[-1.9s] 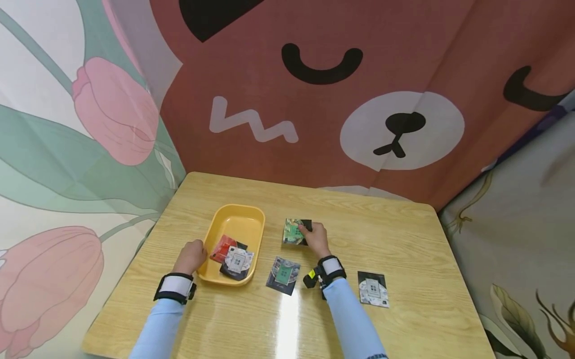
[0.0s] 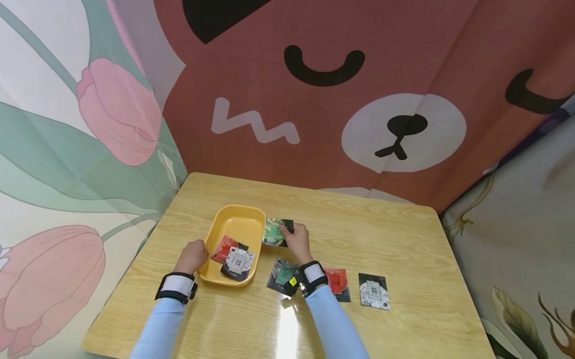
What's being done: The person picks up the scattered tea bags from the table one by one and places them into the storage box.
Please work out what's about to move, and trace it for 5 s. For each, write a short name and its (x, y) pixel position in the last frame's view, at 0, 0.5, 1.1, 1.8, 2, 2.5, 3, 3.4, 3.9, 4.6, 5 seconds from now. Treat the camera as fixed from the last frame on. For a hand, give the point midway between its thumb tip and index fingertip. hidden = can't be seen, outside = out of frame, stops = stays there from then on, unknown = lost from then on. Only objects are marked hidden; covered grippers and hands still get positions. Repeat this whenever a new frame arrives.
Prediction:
light green and black tea bag: (278, 232) (268, 230) (259, 234) (250, 238) (247, 239) (242, 240) (238, 242) (236, 263) stops
right hand: (284, 231) (275, 230) (265, 232) (255, 237) (253, 237) (248, 238) (242, 240) (243, 232) (258, 225) (283, 246) (290, 263)

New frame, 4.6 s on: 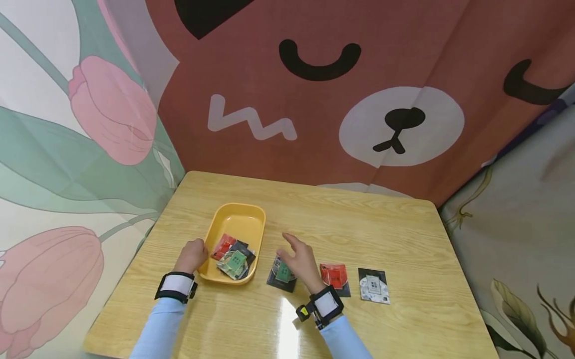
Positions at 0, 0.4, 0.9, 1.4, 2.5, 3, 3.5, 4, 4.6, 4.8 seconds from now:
dark green and black tea bag: (282, 273) (282, 273) (278, 273) (282, 271) (285, 270) (285, 263) (283, 264) (282, 263) (278, 260) (276, 260)
right hand: (282, 243) (289, 259) (289, 267) (290, 268) (291, 267) (293, 263) (291, 262) (292, 262) (289, 258) (288, 257)

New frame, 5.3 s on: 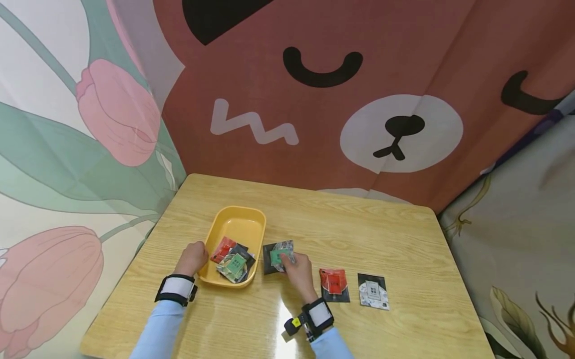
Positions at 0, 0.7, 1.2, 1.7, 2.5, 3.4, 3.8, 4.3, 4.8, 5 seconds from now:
dark green and black tea bag: (279, 256) (268, 255) (265, 253) (261, 253) (257, 250) (254, 249) (252, 249) (251, 247) (246, 245) (243, 245)
right hand: (282, 258) (273, 255) (269, 253) (265, 252) (261, 251) (258, 250) (256, 249) (254, 247) (250, 246) (247, 247)

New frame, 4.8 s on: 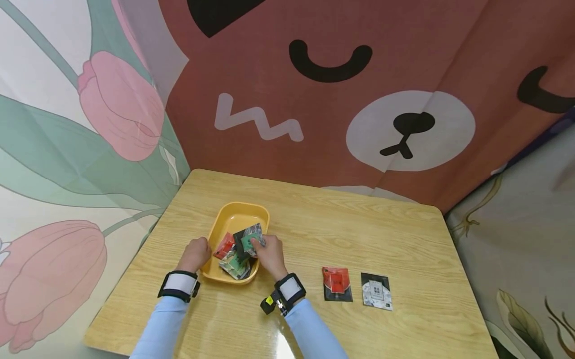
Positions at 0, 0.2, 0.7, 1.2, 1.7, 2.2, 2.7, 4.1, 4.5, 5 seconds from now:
dark green and black tea bag: (249, 241) (245, 242) (241, 244) (239, 248) (226, 257) stops
right hand: (253, 243) (249, 244) (247, 248) (245, 246) (249, 237) (283, 241) (322, 252) (333, 278) stops

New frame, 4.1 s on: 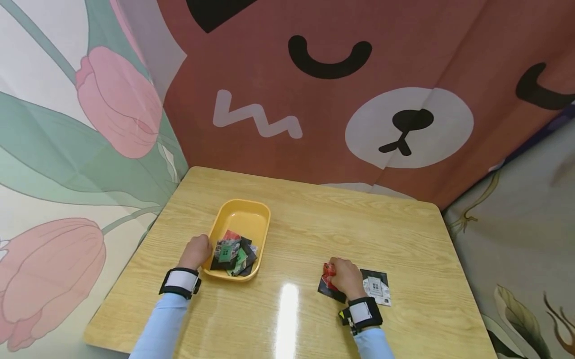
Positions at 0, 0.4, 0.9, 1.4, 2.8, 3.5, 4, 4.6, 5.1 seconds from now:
red and black tea bag: (332, 282) (332, 282) (328, 279) (325, 272) (315, 262) (308, 258) (302, 253) (294, 251) (287, 248)
right hand: (332, 275) (333, 277) (334, 273) (334, 266) (324, 256) (318, 252) (312, 248) (303, 246) (297, 243)

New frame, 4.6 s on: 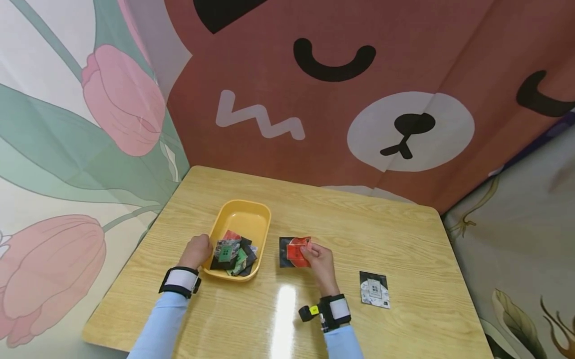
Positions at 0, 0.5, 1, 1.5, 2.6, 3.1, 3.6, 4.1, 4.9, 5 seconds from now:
red and black tea bag: (295, 252) (288, 249) (282, 248) (278, 246) (257, 245) (250, 244) (245, 245) (241, 255) stops
right hand: (304, 247) (298, 244) (292, 242) (288, 240) (267, 238) (259, 238) (254, 239) (253, 235) (271, 236) (277, 237)

